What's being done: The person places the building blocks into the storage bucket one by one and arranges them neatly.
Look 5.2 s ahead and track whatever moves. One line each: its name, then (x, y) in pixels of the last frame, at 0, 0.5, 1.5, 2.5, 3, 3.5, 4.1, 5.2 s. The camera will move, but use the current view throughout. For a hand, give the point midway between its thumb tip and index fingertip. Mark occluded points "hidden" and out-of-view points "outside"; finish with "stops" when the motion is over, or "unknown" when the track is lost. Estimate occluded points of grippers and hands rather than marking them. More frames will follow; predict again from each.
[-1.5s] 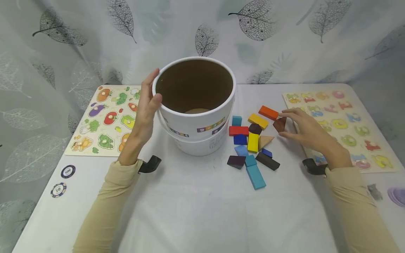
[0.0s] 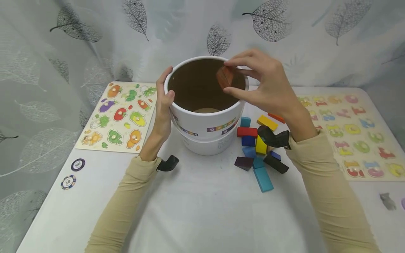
brown triangular block: (225, 77) (226, 98) hidden hidden hidden hidden hidden hidden
orange rectangular block: (277, 117) (277, 117) (278, 115) (274, 78) (228, 72) (228, 76) hidden hidden
right hand: (229, 79) (231, 78) (279, 113) (274, 78) (232, 71) (229, 77) (266, 108) (277, 169)

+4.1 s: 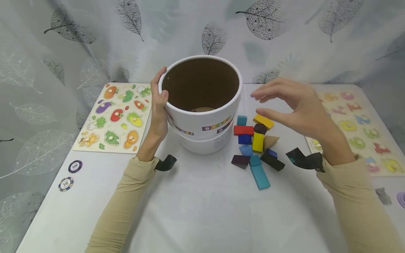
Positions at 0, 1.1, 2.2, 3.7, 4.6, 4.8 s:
dark blue triangular block: (272, 153) hidden (288, 159) (285, 154) stops
right hand: (259, 107) (273, 166) (275, 164) (235, 73) (270, 145) (270, 144)

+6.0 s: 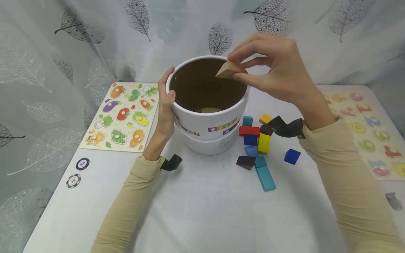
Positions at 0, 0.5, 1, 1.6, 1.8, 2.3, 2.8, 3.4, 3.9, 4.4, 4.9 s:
yellow rectangular block: (266, 119) (266, 119) (266, 119) (270, 122) (270, 121) (277, 114) (255, 60) (221, 108) hidden hidden hidden
right hand: (237, 68) (240, 74) (274, 98) (274, 123) (274, 123) (281, 115) (263, 64) (236, 75) (283, 124) (297, 157) (286, 155)

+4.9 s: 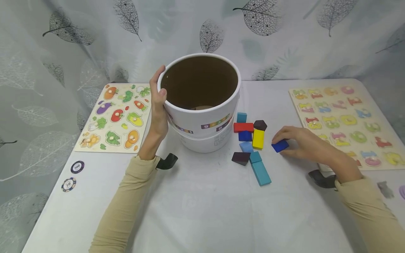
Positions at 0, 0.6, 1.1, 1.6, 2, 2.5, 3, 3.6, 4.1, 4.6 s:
dark blue triangular block: (280, 145) (271, 98) (225, 74) hidden hidden hidden hidden hidden hidden hidden
bright yellow rectangular block: (258, 139) (258, 139) (258, 139) (258, 139) (258, 139) (258, 142) (265, 146) (273, 115) (221, 70) (217, 97)
right hand: (280, 150) (270, 105) (228, 79) (238, 85) (262, 121) (261, 145) (266, 149) (273, 117) (225, 71) (227, 70)

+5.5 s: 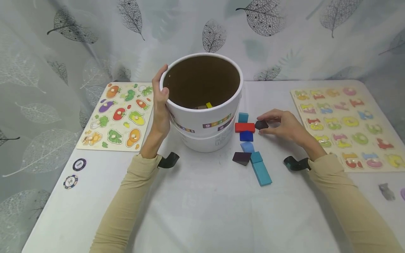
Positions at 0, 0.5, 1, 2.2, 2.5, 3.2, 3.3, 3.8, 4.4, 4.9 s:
dark purple triangular block: (261, 125) (264, 122) (245, 60) hidden hidden hidden hidden hidden hidden hidden
small teal block: (243, 117) (243, 117) (243, 117) (243, 117) (243, 117) (251, 118) (250, 117) (253, 64) (222, 80) hidden
right hand: (261, 126) (265, 122) (249, 65) (252, 100) (246, 113) (255, 118) (256, 116) (259, 68) (232, 71) (268, 86)

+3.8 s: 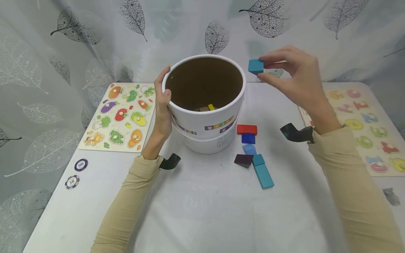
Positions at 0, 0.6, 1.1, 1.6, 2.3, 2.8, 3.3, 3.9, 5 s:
small teal block: (256, 66) (224, 82) hidden hidden hidden hidden hidden hidden hidden
red rectangular block: (247, 129) (247, 129) (247, 129) (247, 129) (260, 131) (267, 106) (234, 65) hidden (219, 107)
right hand: (262, 70) (235, 73) (271, 89) (256, 129) (265, 133) (269, 108) (240, 67) (229, 78) (250, 139)

